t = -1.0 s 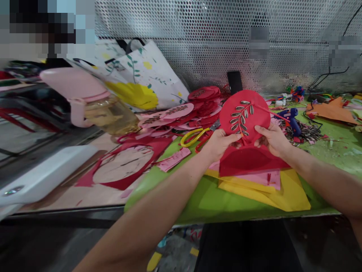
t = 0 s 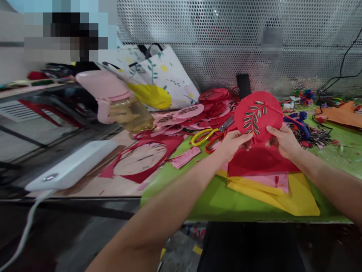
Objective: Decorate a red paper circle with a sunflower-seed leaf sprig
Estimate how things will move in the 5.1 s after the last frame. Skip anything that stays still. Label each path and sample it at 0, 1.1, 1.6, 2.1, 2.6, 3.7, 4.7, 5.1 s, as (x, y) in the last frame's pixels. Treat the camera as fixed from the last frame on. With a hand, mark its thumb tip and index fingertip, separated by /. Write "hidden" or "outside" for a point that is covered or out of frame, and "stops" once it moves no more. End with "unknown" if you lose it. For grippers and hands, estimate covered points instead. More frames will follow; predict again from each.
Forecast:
red paper circle with seed leaf sprig: (259, 118) (259, 126) (267, 124) (267, 127) (266, 128) (266, 114) (255, 115) (256, 114)
left hand: (254, 135)/(251, 141) (258, 142)/(255, 148) (232, 117)/(238, 122) (223, 107)/(213, 100) (225, 112)/(215, 107) (257, 125)/(251, 131) (261, 130)/(257, 127) (262, 130)/(259, 128)
right hand: (265, 127)/(265, 130) (264, 138)/(263, 139) (268, 134)/(270, 135) (267, 136)/(269, 139) (266, 137)/(269, 142) (270, 127)/(270, 128) (259, 134)/(264, 124) (261, 133)/(263, 126)

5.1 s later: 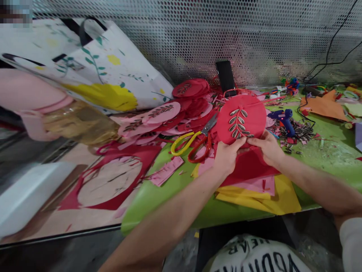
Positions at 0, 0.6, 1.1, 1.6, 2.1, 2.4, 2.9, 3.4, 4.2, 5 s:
red paper circle with seed leaf sprig: (242, 119) (241, 120) (241, 123) (242, 123) (242, 123) (242, 123) (242, 123) (237, 121) (232, 117) (240, 121)
left hand: (249, 138)/(245, 133) (249, 138)/(245, 134) (249, 138)/(246, 134) (251, 142)/(248, 138) (250, 143)/(248, 142) (250, 143)/(248, 143) (250, 142)/(248, 141) (247, 138)/(244, 135) (243, 135)/(238, 129) (245, 140)/(242, 133)
right hand: (247, 141)/(249, 131) (248, 139)/(249, 133) (248, 142)/(248, 132) (249, 142)/(249, 134) (248, 143)/(250, 134) (249, 143)/(251, 135) (248, 142)/(250, 135) (247, 142)/(247, 134) (245, 140)/(249, 139) (256, 134)/(248, 129)

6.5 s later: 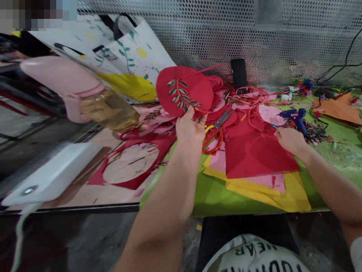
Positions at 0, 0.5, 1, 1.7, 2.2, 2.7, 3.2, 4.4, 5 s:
red paper circle with seed leaf sprig: (184, 92) (230, 102) (245, 111) (220, 101) (254, 111) (267, 107) (269, 107) (266, 108) (262, 110)
thin blue stick tool: (275, 127) (286, 115) (290, 114) (279, 131) hidden hidden hidden hidden hidden
left hand: (192, 105)/(188, 106) (231, 115)/(225, 115) (240, 123)/(238, 120) (220, 111)/(217, 113) (254, 126)/(251, 123) (252, 130)/(251, 129) (254, 133)/(253, 134) (252, 134)/(254, 133) (255, 130)/(250, 147)
right hand: (277, 134)/(277, 135) (272, 124)/(273, 116) (281, 115)/(276, 118) (268, 128)/(267, 129) (259, 133)/(257, 137) (262, 129)/(262, 129) (262, 130)/(261, 129) (262, 131)/(260, 131) (265, 127)/(263, 127)

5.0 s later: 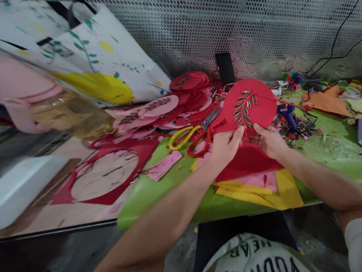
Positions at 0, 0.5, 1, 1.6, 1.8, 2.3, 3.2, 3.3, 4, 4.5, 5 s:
red paper circle with seed leaf sprig: (249, 107) (245, 110) (249, 111) (237, 106) (241, 108) (235, 125) (254, 128) (254, 128) (257, 131) (255, 144) (262, 147)
scissors with yellow and red handles: (201, 128) (201, 128) (201, 128) (201, 128) (201, 128) (201, 128) (201, 128) (201, 128) (202, 127) (213, 118) (220, 125)
left hand: (244, 128)/(240, 146) (240, 124)/(235, 123) (244, 128)/(243, 124) (239, 123)/(236, 122) (242, 126)/(240, 125) (226, 118)/(222, 119) (211, 115)/(214, 121) (205, 120)/(205, 124) (202, 137)/(196, 124) (209, 130)/(211, 119) unknown
right hand: (253, 124)/(252, 125) (253, 127)/(250, 128) (245, 138)/(245, 129) (250, 136)/(247, 130) (247, 136)/(246, 132) (257, 130)/(258, 127) (264, 117)/(265, 115) (264, 117)/(265, 115) (263, 117)/(264, 114) (259, 127)/(257, 124) (261, 133)/(257, 131)

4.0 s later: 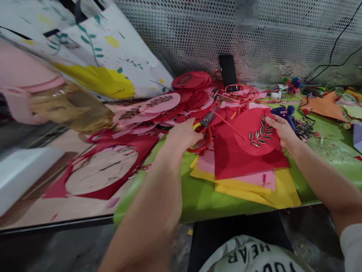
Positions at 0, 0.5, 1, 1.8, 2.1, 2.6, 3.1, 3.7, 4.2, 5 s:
red paper circle with seed leaf sprig: (257, 131) (255, 144) (261, 147) (264, 148) (264, 149) (264, 150) (265, 150) (265, 147) (264, 147) (262, 149)
scissors with yellow and red handles: (203, 125) (215, 116) (222, 124) (232, 136) (232, 136) (232, 137) (232, 137) (231, 128) (233, 134) (233, 135)
left hand: (202, 136)/(196, 123) (210, 129)/(212, 118) unknown
right hand: (264, 118)/(264, 116) (259, 128)/(257, 124) (261, 133)/(257, 131) (263, 133)/(259, 130) (261, 135)/(258, 133) (261, 135)/(257, 134) (262, 134)/(258, 133) (263, 132)/(259, 131) (262, 131)/(259, 128) (261, 133)/(257, 129)

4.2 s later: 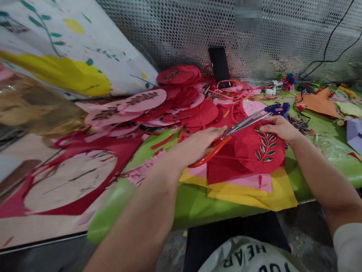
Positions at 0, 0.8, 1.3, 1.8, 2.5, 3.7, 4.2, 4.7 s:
red paper circle with seed leaf sprig: (260, 147) (258, 150) (258, 150) (254, 139) (245, 130) (287, 91) (287, 92) (272, 101)
scissors with yellow and red handles: (226, 134) (226, 136) (226, 136) (198, 105) (169, 100) hidden (230, 123) (230, 122)
left hand: (218, 142)/(227, 130) (218, 143)/(226, 130) (218, 143)/(228, 134) (202, 120)/(202, 109) (194, 118)/(182, 110) unknown
right hand: (258, 131)/(254, 127) (256, 133)/(251, 129) (255, 133)/(253, 130) (258, 124)/(255, 121) (261, 117)/(258, 115) (270, 108)/(270, 111) (270, 109)/(268, 112) (258, 119)/(254, 124)

